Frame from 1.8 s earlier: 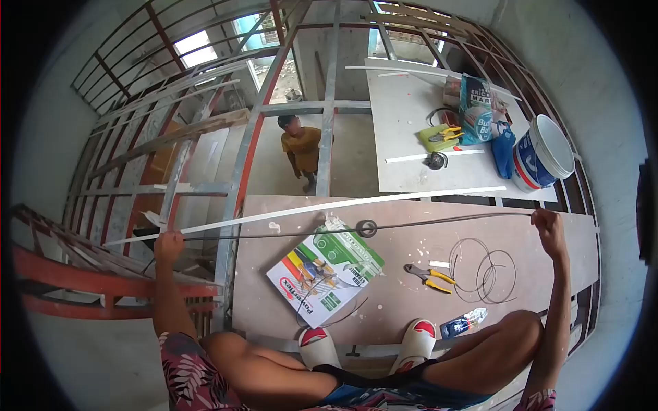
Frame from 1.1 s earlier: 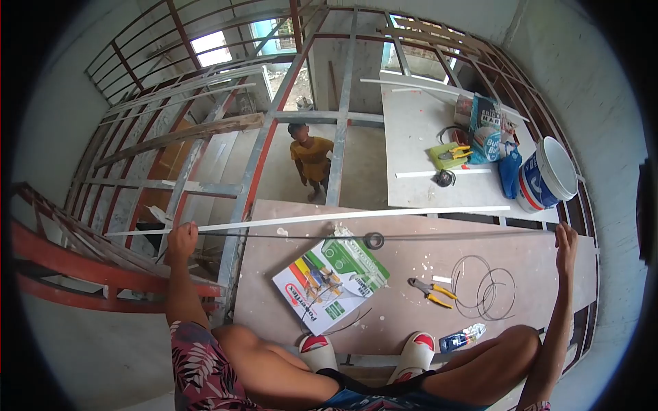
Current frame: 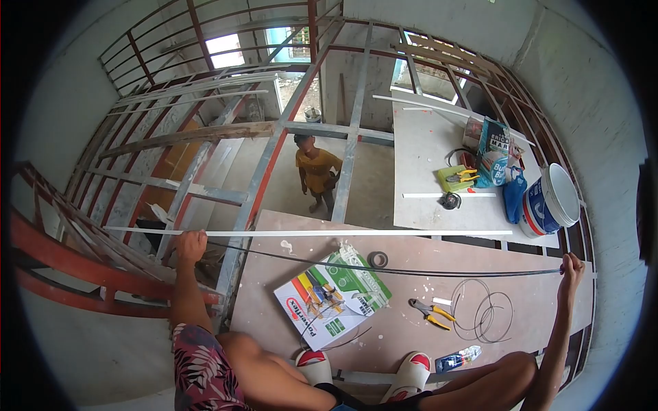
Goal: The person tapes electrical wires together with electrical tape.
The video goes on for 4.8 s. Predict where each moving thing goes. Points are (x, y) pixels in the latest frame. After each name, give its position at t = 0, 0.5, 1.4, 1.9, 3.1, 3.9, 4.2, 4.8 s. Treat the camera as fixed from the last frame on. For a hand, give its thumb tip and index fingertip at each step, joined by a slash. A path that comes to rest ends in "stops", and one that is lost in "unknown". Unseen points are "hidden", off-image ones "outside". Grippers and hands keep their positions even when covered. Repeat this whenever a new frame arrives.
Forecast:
left hand: (202, 231)/(198, 239) (213, 225)/(209, 232) (219, 234)/(209, 242) (217, 233)/(207, 242) (212, 232)/(204, 242) stops
right hand: (567, 254)/(567, 270) (573, 256)/(574, 266) (559, 254)/(560, 272) (559, 253)/(559, 272) (553, 264)/(562, 273) (564, 258)/(568, 274) stops

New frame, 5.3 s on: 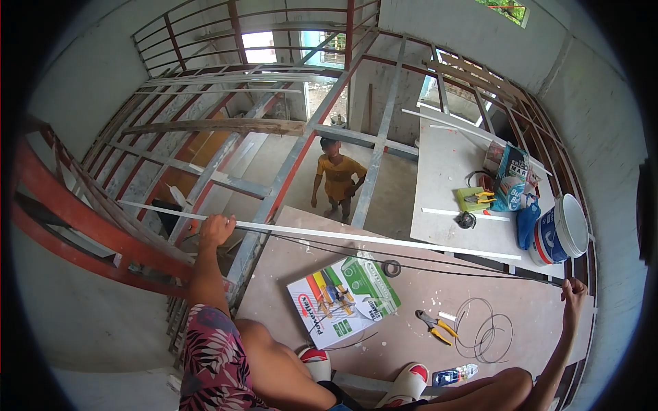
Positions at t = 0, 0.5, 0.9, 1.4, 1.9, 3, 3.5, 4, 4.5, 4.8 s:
pair of long black electrical wires: (405, 263) (406, 268) (408, 270) (408, 269) (401, 279) (371, 239) (351, 303) (330, 313) (335, 297) (337, 302)
left hand: (233, 218)/(225, 226) (232, 218)/(224, 227) (231, 218)/(223, 227) (232, 219)/(223, 227) (236, 222)/(226, 227) (213, 232)/(210, 228) (208, 233)/(208, 231) (207, 234)/(208, 235) (207, 235)/(208, 236) (214, 243)/(213, 242)
right hand: (566, 279)/(568, 296) (563, 281)/(566, 297) (561, 283)/(562, 299) (563, 280)/(558, 294) (543, 291)/(540, 299) (546, 303)/(539, 312) (563, 326)/(560, 322) (575, 337)/(574, 323) (551, 333)/(549, 322) (532, 323)/(531, 315)

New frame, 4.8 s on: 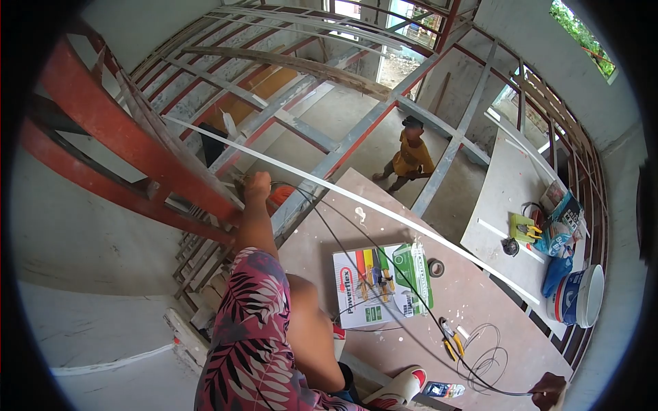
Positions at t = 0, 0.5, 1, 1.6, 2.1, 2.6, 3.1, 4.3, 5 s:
pair of long black electrical wires: (399, 298) (377, 326) (458, 286) (531, 314) (597, 279) (528, 367) (473, 349) (491, 329) (491, 325)
left hand: (264, 185)/(263, 184) (276, 198)/(280, 196) (348, 147)/(353, 145) (516, 316)/(515, 309) (523, 153)/(488, 143) (392, 189)/(372, 171) (387, 256)/(404, 243) (421, 352)/(423, 353) (435, 330)/(426, 330)
right hand: (549, 377)/(551, 369) (529, 375)/(532, 371) (507, 360)/(504, 351) (547, 318)/(537, 317) (618, 315)/(618, 312) (550, 357)/(549, 351) (476, 389)/(474, 383) (462, 333)/(447, 342) (453, 334)/(444, 335)

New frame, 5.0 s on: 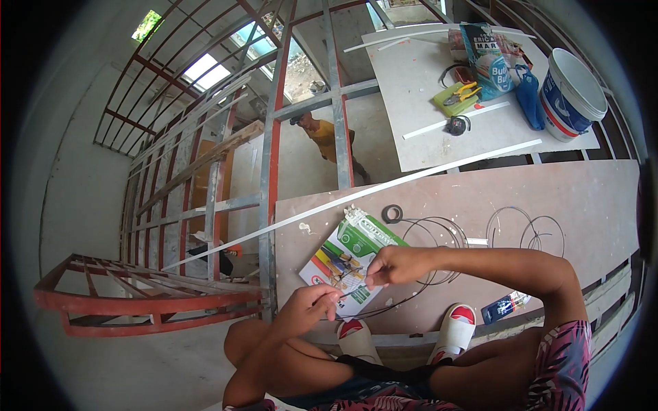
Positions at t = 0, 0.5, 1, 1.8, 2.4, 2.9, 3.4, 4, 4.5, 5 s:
pair of long black electrical wires: (427, 241) (432, 246) (419, 278) (405, 277) (375, 247) (388, 240) (392, 242) (388, 244) stops
roll of black electrical tape: (392, 214) (392, 214) (377, 198) (393, 181) (401, 284) (392, 292) stops
left hand: (335, 296)/(341, 297) (336, 297)/(344, 294) (325, 293)/(334, 291) (313, 292)/(324, 284) (346, 292)/(360, 283) (346, 300)/(349, 295) stops
right hand: (370, 285)/(371, 289) (356, 285)/(358, 284) (377, 211)/(377, 208) (386, 192)/(392, 190) (370, 314)/(370, 298) (363, 320)/(365, 304) (362, 321)/(368, 308) (361, 323)/(370, 315) stops

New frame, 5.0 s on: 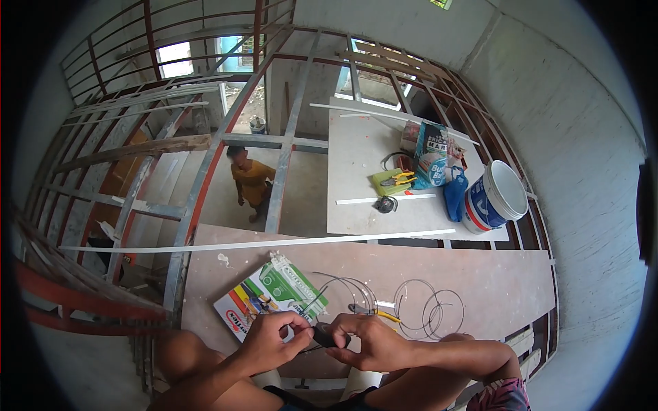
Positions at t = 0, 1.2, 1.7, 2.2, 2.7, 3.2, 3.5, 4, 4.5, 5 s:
pair of long black electrical wires: (350, 289) (311, 339) (295, 357) (306, 357) (309, 362) (299, 303) (300, 301) (326, 328) (332, 315) (334, 318)
roll of black electrical tape: (327, 335) (440, 226) (447, 232) (346, 305) (328, 311) (330, 303) (333, 300) (336, 298) (342, 297) (345, 293)
left hand: (311, 334)/(308, 331) (306, 325)/(304, 314) (297, 323)/(296, 315) (299, 323)/(314, 311) (308, 326)/(316, 321) (319, 320)/(324, 321) (318, 322)/(325, 321) (302, 307)/(307, 297) (323, 331)/(327, 329) (325, 321)/(329, 317)
right hand: (333, 352)/(343, 344) (459, 239)/(461, 209) (446, 248)/(445, 228) (346, 290)/(345, 299) (329, 312)/(325, 318) (334, 314)/(331, 310) (334, 316)/(332, 312) (337, 308)/(334, 308) (340, 311)/(340, 311) (341, 315)/(341, 313)

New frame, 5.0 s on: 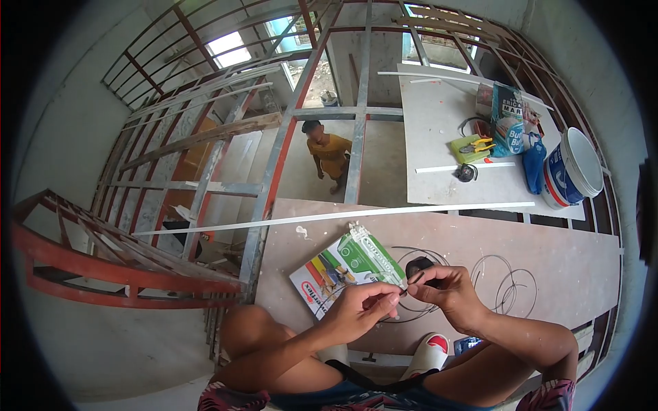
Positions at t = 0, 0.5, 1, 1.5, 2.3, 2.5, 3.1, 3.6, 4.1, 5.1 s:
pair of long black electrical wires: (405, 296) (405, 299) (394, 305) (404, 301) (396, 302) (397, 303) (405, 294) (412, 290) (408, 289) (389, 310)
roll of black electrical tape: (419, 269) (423, 267) (420, 273) (425, 267) (424, 268) (423, 269) (429, 263) (434, 261) (434, 255) (406, 282)
left hand: (395, 299)/(400, 294) (394, 301)/(400, 297) (370, 276)/(372, 249) (392, 303)/(401, 298) (338, 249)/(316, 198) (335, 256)/(321, 220) (388, 301)/(394, 290) (386, 297)/(395, 288) (389, 298)/(394, 288) (390, 284)/(389, 274)
right hand: (413, 293)/(414, 290) (414, 288)/(411, 290) (412, 292)/(412, 292) (417, 288)/(415, 286) (414, 290)/(413, 289) (413, 293)/(412, 289) (421, 282)/(419, 281) (422, 281)/(419, 277) (423, 278)/(422, 275) (411, 298)/(416, 286)

